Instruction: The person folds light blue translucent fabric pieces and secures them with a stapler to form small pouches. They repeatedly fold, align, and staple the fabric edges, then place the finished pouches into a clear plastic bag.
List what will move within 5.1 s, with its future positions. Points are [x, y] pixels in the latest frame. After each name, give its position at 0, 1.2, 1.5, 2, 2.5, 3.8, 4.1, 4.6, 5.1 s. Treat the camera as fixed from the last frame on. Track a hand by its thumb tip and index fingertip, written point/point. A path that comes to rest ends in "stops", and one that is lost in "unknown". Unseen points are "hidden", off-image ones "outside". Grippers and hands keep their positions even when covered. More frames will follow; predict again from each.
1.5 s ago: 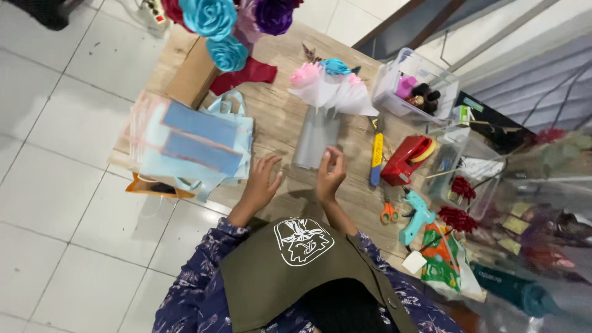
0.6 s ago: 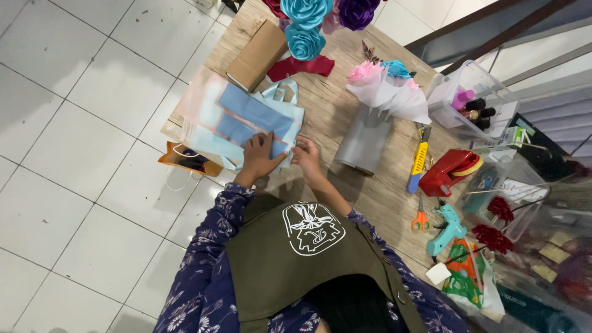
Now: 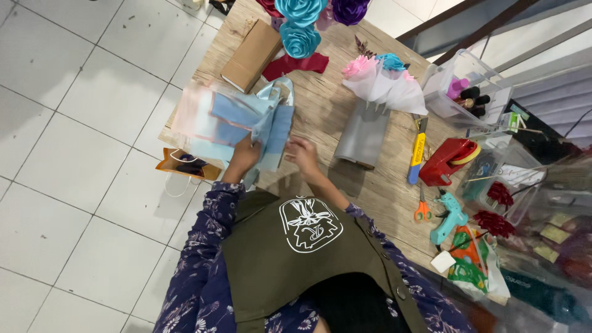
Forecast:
stack of blue translucent sheets: [231, 125] [219, 124] [221, 115] [237, 119] [240, 110] [297, 130] stops
light blue translucent sheet: hidden [282, 114] [285, 120] [305, 134] [364, 131] [421, 165] [409, 173] [411, 175] [379, 176]
left hand: [261, 139]/[259, 130] [262, 137]/[257, 124] [254, 135]/[253, 117] [255, 147]/[258, 126] [224, 117]/[230, 104] [402, 188]/[379, 159] [385, 183]/[384, 161] [371, 167]/[382, 152] [365, 173]/[373, 161]
right hand: [291, 144]/[290, 137] [283, 131]/[282, 127] [313, 132]/[308, 126] [322, 127]/[328, 121] [396, 147]/[402, 145] [402, 200]/[405, 195] [415, 216]/[417, 210] [405, 206]/[414, 202] [376, 204]/[384, 195]

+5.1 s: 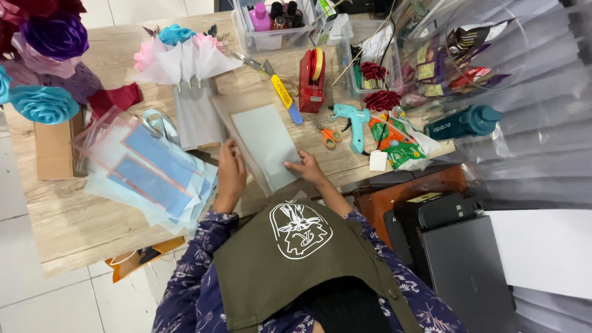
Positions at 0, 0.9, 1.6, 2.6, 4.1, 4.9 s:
left hand: [238, 154]/[234, 139] [269, 166]/[254, 145] [275, 184]/[255, 144] [271, 189]/[249, 139] [274, 185]/[260, 136] [274, 186]/[259, 137]
right hand: [282, 165]/[286, 152] [276, 178]/[271, 159] [273, 184]/[263, 153] [275, 185]/[259, 144] [316, 96]/[316, 93] [313, 100]/[315, 104]

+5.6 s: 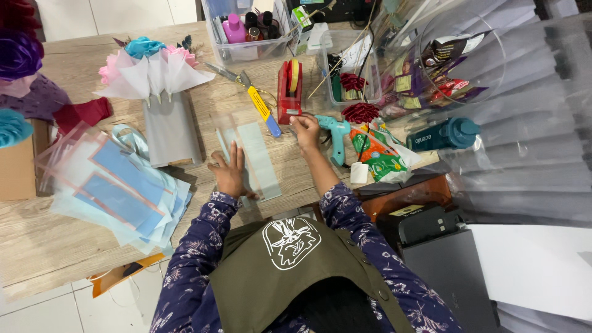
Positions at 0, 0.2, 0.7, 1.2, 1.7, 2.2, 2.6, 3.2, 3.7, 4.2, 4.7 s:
left hand: [255, 199]/[239, 149] [254, 198]/[239, 150] [255, 198]/[239, 150] [255, 198]/[239, 152] [254, 198]/[239, 151] [255, 199]/[237, 151] [255, 199]/[237, 151] [254, 200]/[237, 152] [241, 179]/[241, 147] [243, 190]/[237, 148] [255, 198]/[234, 162]
right hand: [291, 118]/[294, 117] [292, 123]/[295, 121] [253, 156]/[250, 152] [245, 145]/[240, 131] [247, 147]/[242, 132] [246, 148]/[242, 133] [247, 149]/[243, 134] [242, 150]/[238, 132] [244, 148]/[258, 141] [256, 155]/[245, 149] [257, 160]/[247, 150]

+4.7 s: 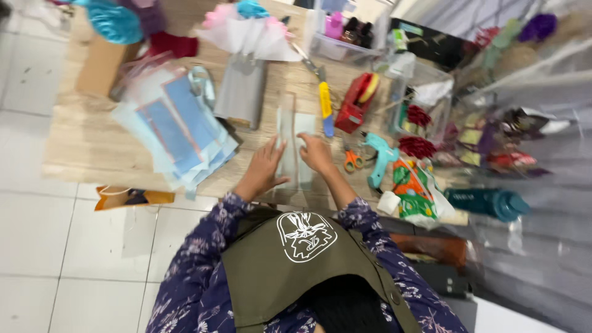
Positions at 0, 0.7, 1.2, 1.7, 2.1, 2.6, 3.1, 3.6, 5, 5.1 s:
stack of blue translucent sheets: [174, 125] [176, 121] [179, 127] [179, 124] [180, 121] [178, 123] [180, 125] [178, 130] [172, 133] [165, 134]
light blue translucent sheet: hidden hidden hidden hidden hidden hidden hidden hidden [187, 120] [169, 127]
left hand: [289, 181]/[286, 140] [195, 143]/[186, 137] [173, 152]/[148, 132] [177, 151]/[155, 128] [170, 151]/[136, 130] [163, 141]/[154, 132] [169, 156]/[156, 129] [173, 142]/[153, 133] [175, 150]/[153, 139] [179, 152]/[152, 139]
right hand: [302, 148]/[297, 135] [206, 156]/[215, 134] [195, 182]/[187, 165] [209, 151]/[225, 135] [210, 160]/[210, 148] [195, 159]/[216, 128] [218, 152]/[236, 130] [189, 175]/[180, 163] [202, 156]/[204, 152] [190, 163]/[191, 160]

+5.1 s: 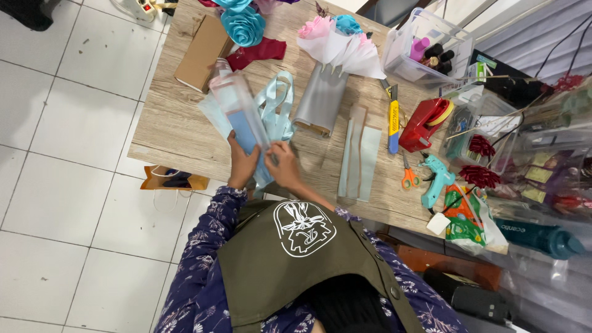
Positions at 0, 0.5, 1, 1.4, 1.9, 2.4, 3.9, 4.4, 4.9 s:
stack of blue translucent sheets: [237, 125] [242, 117] [247, 118] [257, 135] [208, 100] [228, 120] stops
light blue translucent sheet: [358, 155] [358, 155] [358, 155] [358, 155] [358, 155] hidden [358, 143] [344, 131] [338, 143]
light blue translucent sheet: [253, 120] [299, 119] [333, 138] [333, 126] [354, 111] [341, 145] [402, 166] [371, 163] [365, 161]
left hand: [259, 146]/[235, 130] [255, 145]/[240, 114] [270, 141]/[271, 102] [256, 151]/[237, 113] [227, 147]/[245, 112] [292, 140]/[288, 130] [359, 180]/[366, 169] [345, 178]/[347, 154] [333, 136]/[340, 121]
right hand: [266, 158]/[268, 154] [319, 139]/[322, 137] [392, 158]/[382, 153] [368, 122]/[369, 118] [402, 102]/[403, 98] [389, 147]/[391, 139] [441, 177]/[442, 176] [397, 187]/[399, 185] [387, 182]/[393, 182]

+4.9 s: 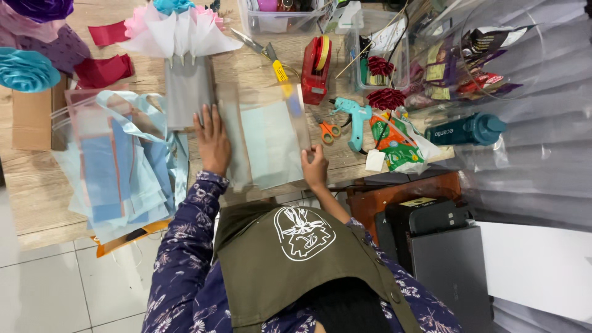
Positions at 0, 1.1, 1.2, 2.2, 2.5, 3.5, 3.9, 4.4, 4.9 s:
light blue translucent sheet: [233, 137] [218, 121] [217, 118] [217, 121] [220, 119] stops
light blue translucent sheet: [273, 141] [256, 134] [257, 134] [265, 133] stops
left hand: [220, 134]/[220, 116] [247, 155]/[252, 133] [249, 151]/[250, 127] [257, 143]/[247, 120] [258, 140]/[248, 117] [260, 153]/[258, 126] [265, 154]/[273, 134] [271, 154]/[271, 132] [270, 156]/[271, 132]
right hand: [304, 151]/[310, 148] [275, 162]/[267, 134] [276, 161]/[273, 133] [274, 163]/[277, 137] [283, 159]/[285, 132] [275, 152]/[276, 114] [275, 153]/[277, 115] [274, 154]/[273, 112] [272, 138]/[265, 95]

